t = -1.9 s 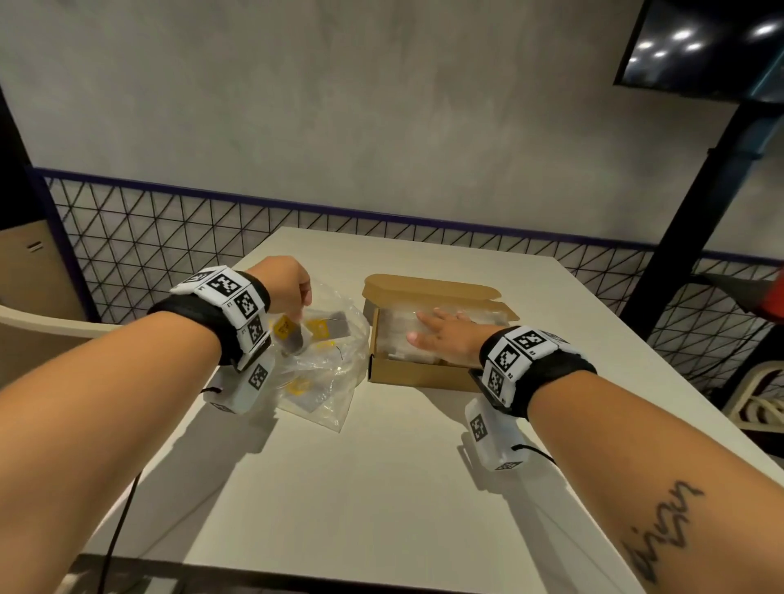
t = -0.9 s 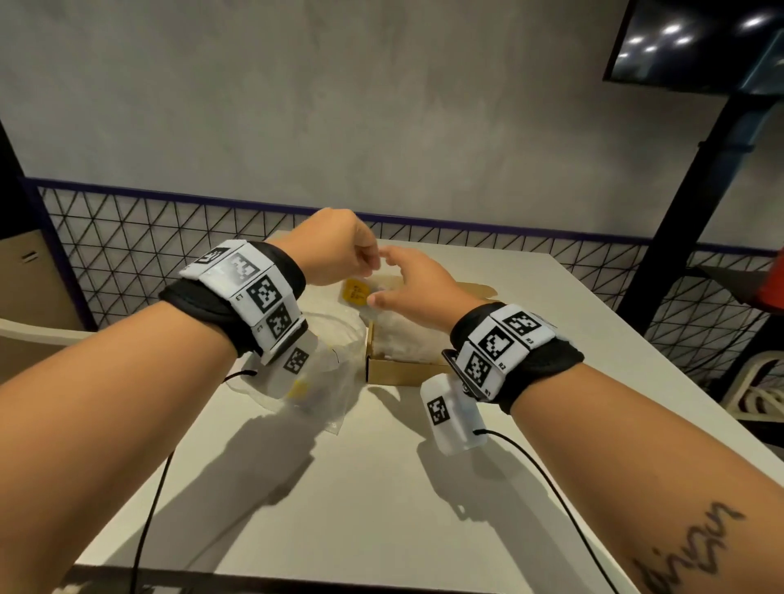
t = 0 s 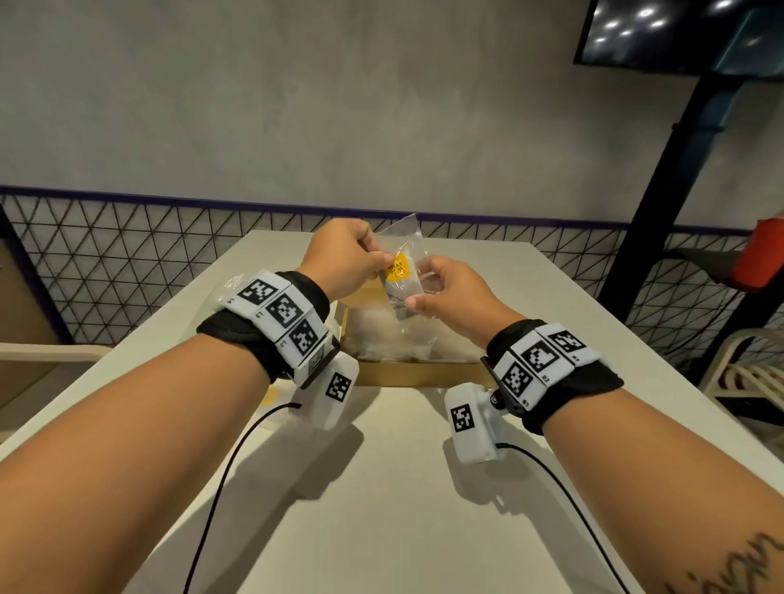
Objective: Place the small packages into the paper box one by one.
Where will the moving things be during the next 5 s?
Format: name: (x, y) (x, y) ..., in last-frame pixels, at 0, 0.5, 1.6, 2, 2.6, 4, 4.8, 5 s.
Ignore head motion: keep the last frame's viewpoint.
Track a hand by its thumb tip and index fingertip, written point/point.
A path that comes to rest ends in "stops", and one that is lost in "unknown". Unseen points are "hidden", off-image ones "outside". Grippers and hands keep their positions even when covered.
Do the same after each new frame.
small clear packet with yellow label: (399, 268) (415, 254) (400, 306) (398, 321) hidden hidden (391, 353) (391, 353)
small clear packet with yellow label: (405, 278) (430, 265) (441, 307) (441, 321) hidden hidden (431, 352) (431, 352)
left hand: (396, 254)/(384, 258) (415, 261)/(405, 262) (385, 279)/(397, 284) (383, 302)/(395, 304) (386, 305)/(401, 315) (410, 354)/(396, 299) (396, 314)/(385, 288) (356, 291)/(346, 273)
right hand: (399, 299)/(402, 276) (422, 293)/(430, 272) (467, 291)/(450, 293) (463, 302)/(447, 306) (460, 303)/(444, 304) (410, 341)/(425, 300) (425, 353)/(429, 297) (439, 356)/(433, 296)

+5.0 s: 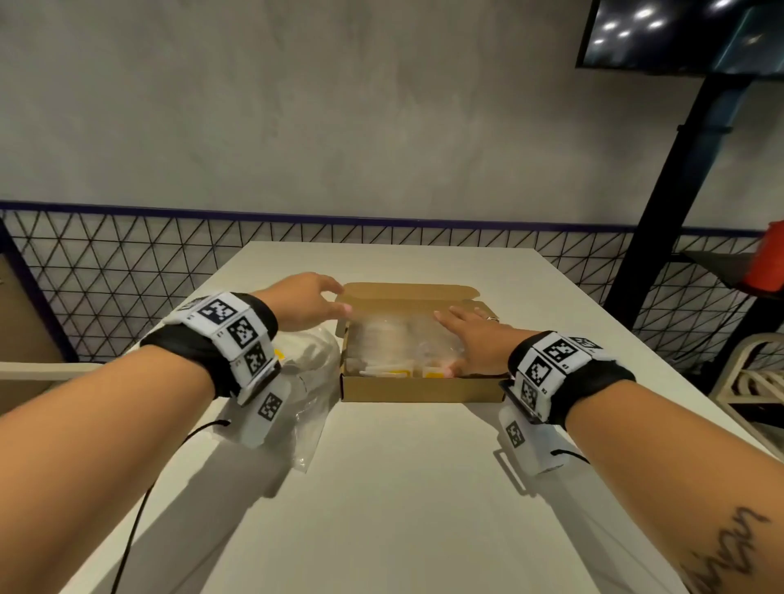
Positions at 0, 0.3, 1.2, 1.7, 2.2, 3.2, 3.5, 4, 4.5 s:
small clear packet with yellow label: hidden hidden (311, 319) (383, 317) (414, 336) (422, 347) (429, 350) (451, 333) (455, 350)
small clear packet with yellow label: hidden hidden hidden hidden hidden hidden (306, 369) (331, 312) (383, 311)
left hand: (355, 309)/(345, 289) (288, 327)/(276, 315) (308, 294)/(308, 300) (393, 271)/(386, 282) (310, 331)/(300, 334) (296, 368)/(284, 359) (295, 365)/(290, 342) (320, 302)/(321, 293) (367, 291)/(384, 289)
right hand: (443, 375)/(435, 310) (449, 374)/(435, 313) (401, 335)/(385, 297) (404, 291)/(398, 304) (428, 302)/(418, 304) (443, 318)/(417, 322) (454, 324)/(423, 324) (483, 330)/(460, 278) (464, 350)/(438, 320)

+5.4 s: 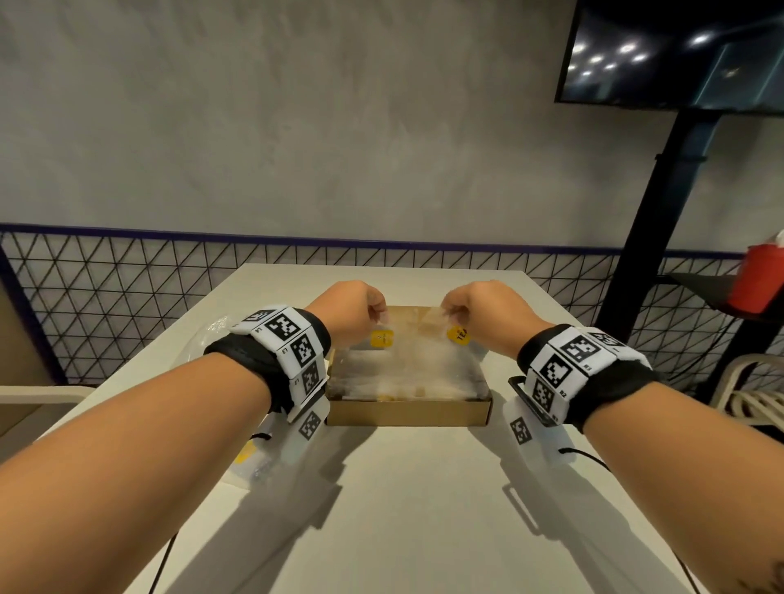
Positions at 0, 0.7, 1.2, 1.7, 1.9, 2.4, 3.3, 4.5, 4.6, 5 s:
small clear packet with yellow label: (457, 334) (443, 321) (440, 350) (429, 349) (430, 354) (423, 341) (432, 354) hidden hidden hidden
small clear packet with yellow label: (380, 339) (392, 328) (387, 346) (380, 352) (373, 362) (371, 359) hidden hidden hidden hidden
left hand: (373, 314)/(384, 316) (375, 314)/(391, 310) (373, 328)/(385, 330) (367, 329)/(377, 335) (365, 343)/(372, 349) (359, 337)/(370, 342) (368, 343)/(374, 349) (360, 353)/(373, 357) (364, 352)/(373, 359) (375, 340)/(383, 338)
right hand: (463, 311)/(444, 314) (462, 299)/(443, 304) (458, 339)/(439, 334) (456, 329)/(436, 338) (456, 336)/(438, 346) (444, 327)/(429, 333) (449, 336)/(425, 337) (438, 357)/(432, 367) (437, 357)/(434, 366) (422, 354)/(426, 355)

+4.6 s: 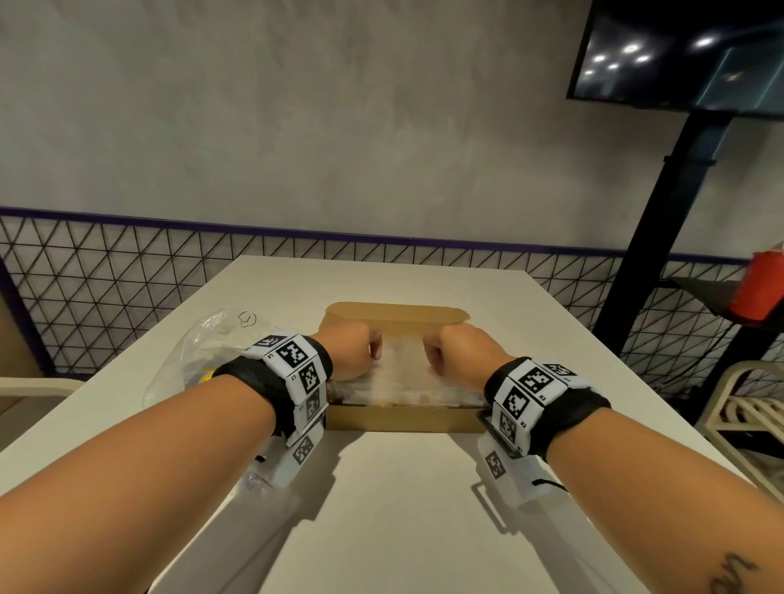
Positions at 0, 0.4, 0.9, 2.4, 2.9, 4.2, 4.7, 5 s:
small clear packet with yellow label: hidden hidden hidden hidden (270, 338) (388, 366) (404, 352) (421, 349)
small clear packet with yellow label: hidden hidden hidden hidden hidden hidden (328, 325) (401, 341)
left hand: (366, 353)/(375, 361) (378, 341)/(386, 339) (404, 364)/(388, 335) (239, 437)/(221, 439) (291, 315)/(281, 319) (245, 376)/(220, 374) (327, 311)/(326, 318) (406, 317)/(409, 323)
right hand: (442, 360)/(438, 370) (426, 357)/(430, 358) (398, 384)/(419, 344) (397, 363)/(399, 356) (392, 351)/(391, 335) (403, 340)/(399, 349) (430, 338)/(404, 342) (396, 309)/(400, 343)

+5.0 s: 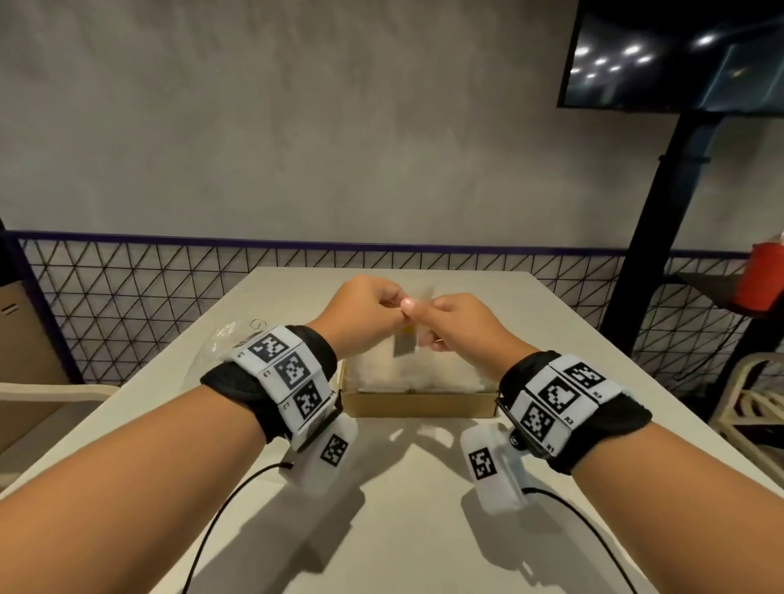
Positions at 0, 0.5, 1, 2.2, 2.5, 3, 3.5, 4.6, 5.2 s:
small clear packet with yellow label: (425, 337) (434, 330) (450, 350) hidden hidden hidden hidden hidden hidden
small clear packet with yellow label: (407, 331) (422, 314) (384, 335) hidden hidden hidden hidden hidden hidden
left hand: (411, 309)/(414, 315) (412, 302)/(411, 288) (370, 310)/(389, 309) (376, 359)/(392, 365) (409, 358)/(400, 333) (418, 367)/(404, 337) (413, 389)/(396, 332) (416, 382)/(404, 346) (377, 385)/(373, 353)
right hand: (402, 302)/(407, 333) (438, 315)/(435, 317) (469, 336)/(443, 303) (458, 362)/(440, 373) (417, 365)/(422, 331) (411, 393)/(411, 342) (411, 381)/(419, 333) (412, 392)/(417, 348) (411, 402)/(415, 354)

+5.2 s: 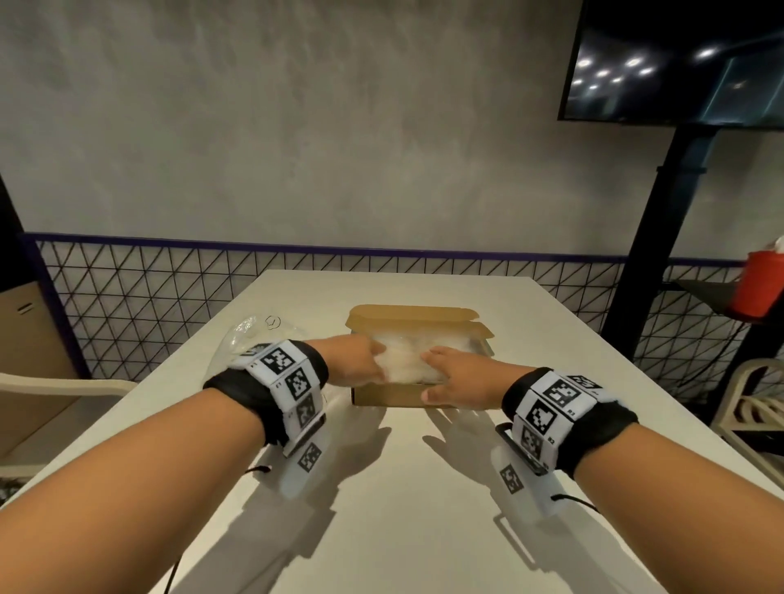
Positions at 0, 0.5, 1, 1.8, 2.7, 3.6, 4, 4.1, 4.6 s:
small clear packet with yellow label: hidden hidden hidden hidden (395, 327) (450, 334) (436, 333) (425, 330) (440, 349)
left hand: (388, 377)/(383, 349) (267, 370)/(260, 364) (284, 381)/(275, 377) (283, 397)/(269, 394) (384, 306)/(388, 290) (269, 374)/(269, 366) (256, 381)/(252, 374) unknown
right hand: (420, 393)/(422, 350) (415, 358)/(411, 325) (404, 364)/(396, 345) (412, 376)/(404, 359) (405, 333)/(383, 326) (451, 332)/(450, 329) (433, 334)/(431, 326) (438, 322)/(422, 321) (435, 345)/(451, 351)

